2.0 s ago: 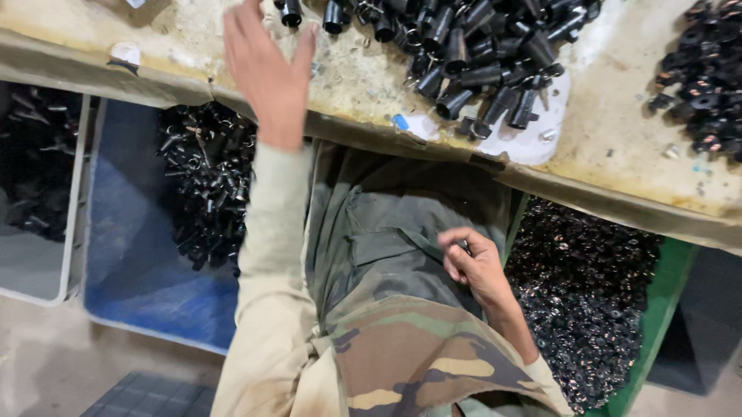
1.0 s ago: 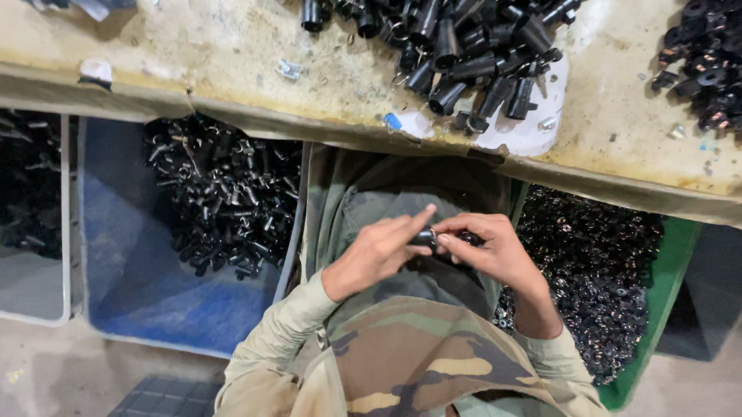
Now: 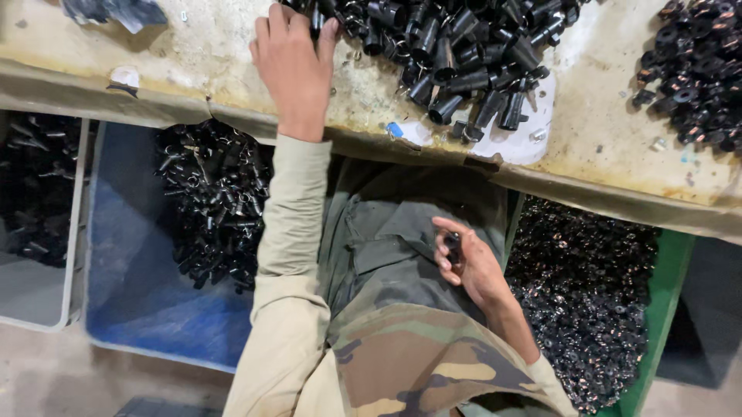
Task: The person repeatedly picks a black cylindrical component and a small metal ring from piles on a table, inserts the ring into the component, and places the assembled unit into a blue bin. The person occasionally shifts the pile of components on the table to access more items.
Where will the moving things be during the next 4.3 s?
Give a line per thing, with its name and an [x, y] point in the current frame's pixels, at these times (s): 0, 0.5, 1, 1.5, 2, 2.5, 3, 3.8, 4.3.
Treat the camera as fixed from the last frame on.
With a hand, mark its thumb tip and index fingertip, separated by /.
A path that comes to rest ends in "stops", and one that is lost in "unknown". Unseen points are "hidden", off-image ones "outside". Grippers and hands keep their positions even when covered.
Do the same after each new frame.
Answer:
black cylindrical housing: [317, 21] [426, 210] [425, 237] hidden hidden hidden hidden hidden hidden
black cylindrical housing: hidden [306, 34] [306, 34] [306, 34] [321, 50] [423, 237] [431, 240] [432, 253] hidden
small black and metal ring: [452, 240] [443, 240] [437, 239] hidden hidden hidden hidden hidden hidden
small black and metal ring: hidden hidden hidden [462, 267] [472, 250] [448, 239] [446, 241] [428, 256] hidden
left hand: [337, 24]/[304, 21] [414, 215]/[435, 178] [420, 255]/[432, 206] [310, 181]/[300, 172] [316, 68]/[305, 34] [425, 260]/[438, 213] [424, 259]/[448, 213] [418, 269]/[439, 233] [315, 205]/[306, 194]
right hand: [466, 240]/[442, 231] [444, 250]/[444, 236] [441, 243]/[444, 234] [459, 262]/[453, 246] [473, 257]/[468, 236] [444, 245]/[457, 230] [444, 250]/[450, 239] [432, 263]/[434, 258] [479, 249]/[480, 246]

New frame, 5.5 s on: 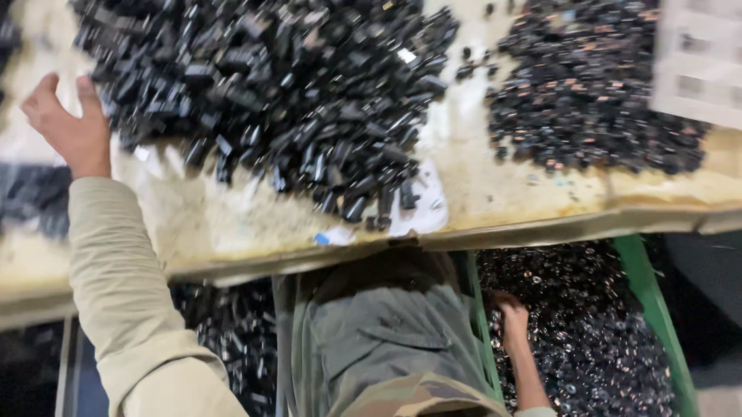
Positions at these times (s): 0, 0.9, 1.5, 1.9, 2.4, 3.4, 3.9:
black cylindrical housing: hidden hidden [378, 192] [321, 211] [384, 324] hidden hidden
black cylindrical housing: hidden [258, 214] [258, 214] [258, 214] [258, 214] [262, 212] [350, 309]
small black and metal ring: hidden hidden [434, 310] [408, 341] [398, 322] hidden hidden
small black and metal ring: hidden hidden hidden hidden hidden [425, 314] [412, 328]
left hand: [83, 78]/[57, 61] [219, 136]/[211, 132] [354, 201]/[378, 186] [340, 222]/[333, 206] [388, 339]/[380, 294] [282, 222]/[256, 214] [358, 304]/[355, 268]
right hand: [498, 292]/[491, 283] [513, 257]/[495, 249] [444, 307]/[432, 303] [413, 340]/[417, 336] [401, 324]/[398, 314] [436, 313]/[418, 306] [424, 324]/[421, 318]

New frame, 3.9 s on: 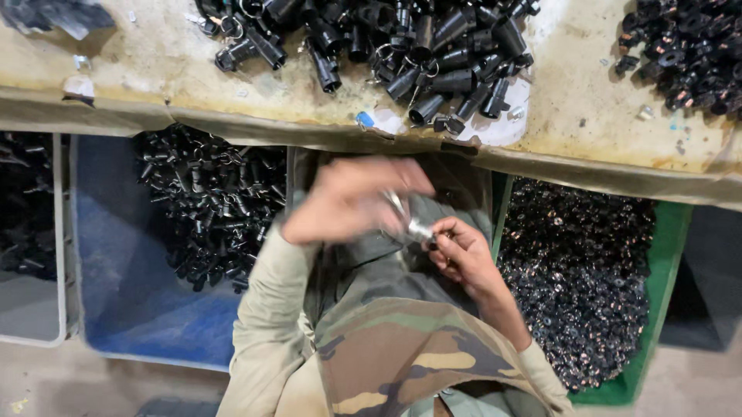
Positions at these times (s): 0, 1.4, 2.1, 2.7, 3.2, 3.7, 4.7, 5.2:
black cylindrical housing: [238, 53] [229, 36] [403, 216] hidden hidden hidden hidden hidden
black cylindrical housing: [267, 49] [267, 49] [267, 49] [267, 49] [251, 51] [411, 223] hidden hidden
black cylindrical housing: [326, 70] [326, 70] [326, 70] [326, 70] [326, 70] [326, 70] [326, 70] [293, 54]
small black and metal ring: hidden [456, 225] [423, 214] hidden hidden hidden hidden hidden
small black and metal ring: hidden hidden hidden hidden [450, 228] [445, 257] hidden hidden
small black and metal ring: hidden hidden hidden hidden hidden hidden [456, 245] [489, 254]
left hand: [395, 205]/[404, 164] [257, 65]/[243, 32] [408, 235]/[420, 185] [373, 214]/[366, 186] [268, 60]/[233, 25] [421, 249]/[432, 212] [288, 167]/[270, 168] [319, 65]/[289, 40]
right hand: [443, 237]/[439, 231] [452, 232]/[446, 210] [429, 223]/[431, 211] [431, 226]/[423, 212] [475, 234]/[449, 222] [455, 251]/[457, 252] [454, 244]/[443, 228] [486, 259]/[478, 238]

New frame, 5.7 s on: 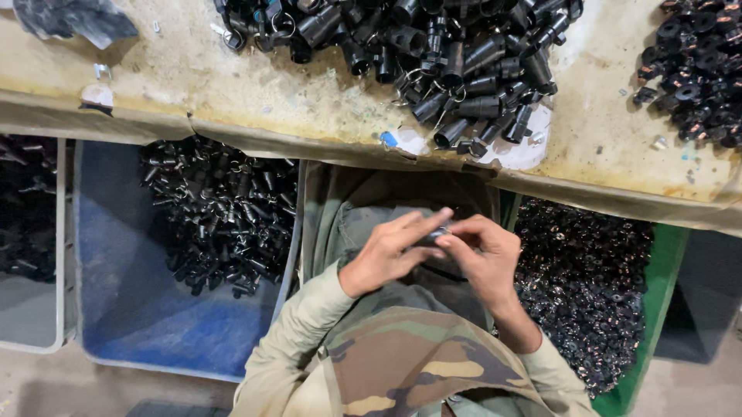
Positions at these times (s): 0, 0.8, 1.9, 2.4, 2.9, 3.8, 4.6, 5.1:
black cylindrical housing: hidden hidden hidden hidden [240, 57] [431, 252] hidden hidden
black cylindrical housing: hidden hidden hidden hidden hidden hidden [287, 57] [421, 244]
small black and metal ring: hidden hidden hidden [499, 244] [443, 255] [442, 250] hidden hidden
small black and metal ring: hidden hidden hidden hidden hidden hidden [474, 241] [447, 246]
left hand: [436, 258]/[446, 213] [321, 207]/[308, 196] unknown
right hand: [449, 239]/[454, 231] [493, 230]/[495, 229] [552, 213]/[543, 208] [518, 249]/[494, 231] [455, 259]/[437, 253] [441, 249]/[443, 243] [491, 240]/[471, 231] [460, 247]/[452, 230]

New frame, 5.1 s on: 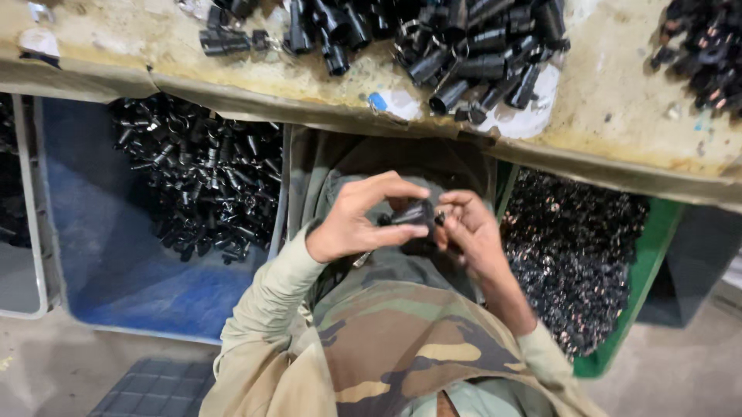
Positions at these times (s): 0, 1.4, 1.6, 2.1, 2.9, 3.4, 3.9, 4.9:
black cylindrical housing: [226, 43] [231, 33] [242, 46] [365, 159] [404, 241] [413, 239] [404, 230] hidden
small black and metal ring: hidden hidden [466, 223] [459, 225] [455, 227] [452, 227] [414, 228] hidden
left hand: [416, 224]/[418, 185] [223, 67]/[198, 25] [232, 89]/[213, 63] [376, 175]/[357, 139] [416, 260]/[431, 219] [424, 263]/[436, 216] [401, 248]/[415, 203] [458, 299]/[493, 304]
right hand: [453, 218]/[446, 200] [465, 214]/[449, 196] [489, 217]/[455, 198] [482, 225]/[453, 206] [432, 231]/[440, 219] [449, 237]/[456, 224] [416, 234]/[417, 227] [422, 196]/[416, 190]

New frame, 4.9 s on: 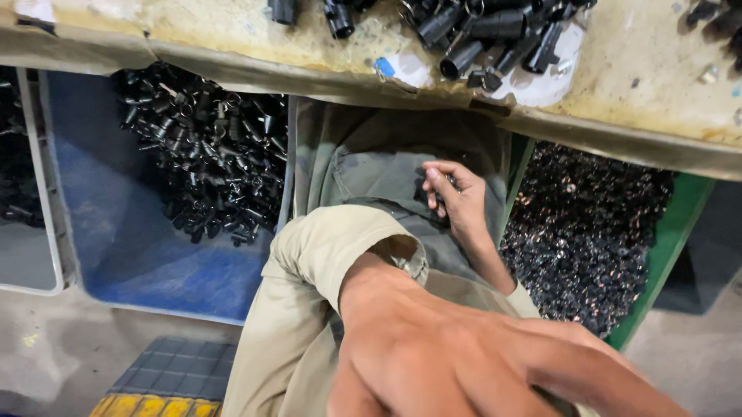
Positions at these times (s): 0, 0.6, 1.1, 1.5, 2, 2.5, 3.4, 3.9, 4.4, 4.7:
black cylindrical housing: [282, 9] [282, 9] [282, 9] [282, 9] [282, 9] outside [415, 195] hidden hidden hidden
black cylindrical housing: hidden hidden hidden hidden hidden hidden hidden hidden outside [419, 185]
small black and metal ring: hidden hidden hidden hidden [468, 182] [440, 186] [430, 191] hidden hidden hidden
small black and metal ring: hidden hidden hidden hidden hidden hidden hidden hidden [470, 201] [446, 186]
left hand: [468, 274]/[505, 278] [480, 213]/[512, 200] [512, 324]/[497, 309] [483, 332]/[593, 328] [338, 69]/[322, 41] outside [418, 216]/[427, 171] [314, 118]/[288, 114] outside [427, 204]/[433, 159]
right hand: [432, 173]/[426, 167] [431, 172]/[425, 166] [432, 171]/[426, 165] [435, 170]/[431, 162] [471, 182]/[451, 169] [447, 195]/[436, 180] [432, 195]/[432, 187] [456, 186]/[442, 173] [478, 205]/[470, 184] [455, 190]/[448, 179]

